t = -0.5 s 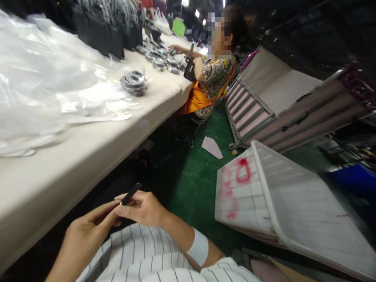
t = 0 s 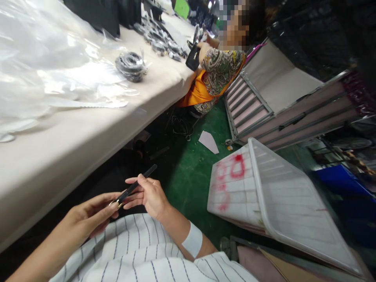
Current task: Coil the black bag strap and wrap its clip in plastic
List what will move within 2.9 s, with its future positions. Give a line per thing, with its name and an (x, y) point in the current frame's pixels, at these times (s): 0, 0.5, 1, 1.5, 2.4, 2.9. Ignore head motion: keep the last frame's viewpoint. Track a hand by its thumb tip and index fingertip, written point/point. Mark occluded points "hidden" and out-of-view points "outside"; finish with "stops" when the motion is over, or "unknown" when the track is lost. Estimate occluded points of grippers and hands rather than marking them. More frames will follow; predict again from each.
black bag strap with gold clip: (129, 190) (131, 188) (128, 192) (129, 191) (126, 194) (130, 208)
right hand: (141, 174)/(126, 181) (145, 170)/(129, 177) (129, 184)/(128, 189) (129, 185)/(129, 191) (119, 197)/(119, 198) (121, 209)/(125, 212)

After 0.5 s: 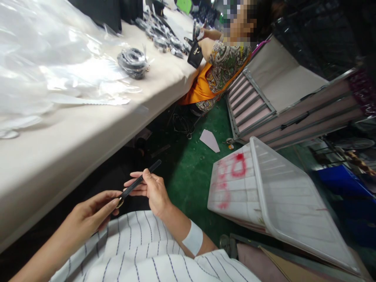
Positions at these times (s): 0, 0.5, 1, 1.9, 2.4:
black bag strap with gold clip: (133, 186) (131, 190) (132, 189) (129, 192) (133, 206)
right hand: (148, 169)/(131, 175) (132, 182)/(130, 186) (132, 183)/(132, 189) (122, 195)/(122, 195) (124, 207)/(128, 210)

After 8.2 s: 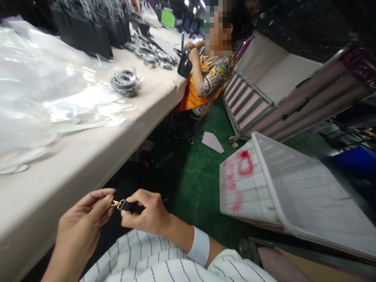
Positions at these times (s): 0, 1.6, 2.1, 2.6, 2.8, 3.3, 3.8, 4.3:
black bag strap with gold clip: (128, 206) (130, 210) (139, 207) (133, 221) (130, 228) (142, 227) (134, 237) (131, 238)
right hand: (123, 213)/(125, 204) (161, 209)/(156, 201) (159, 215)/(149, 199) (152, 226)/(151, 215) (150, 232)/(150, 222) (168, 221)/(163, 214) (148, 232)/(144, 230) (141, 234)/(138, 232)

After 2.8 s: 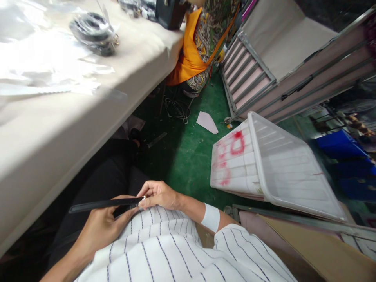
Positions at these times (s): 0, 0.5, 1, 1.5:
black bag strap with gold clip: (117, 204) (131, 202) (123, 211) (120, 212)
left hand: (139, 209)/(138, 200) (115, 222)/(115, 210) (122, 219)/(120, 209) (112, 224)/(110, 214)
right hand: (138, 207)/(139, 198) (158, 196)/(154, 190) (138, 206)/(134, 204) (130, 209)/(128, 206)

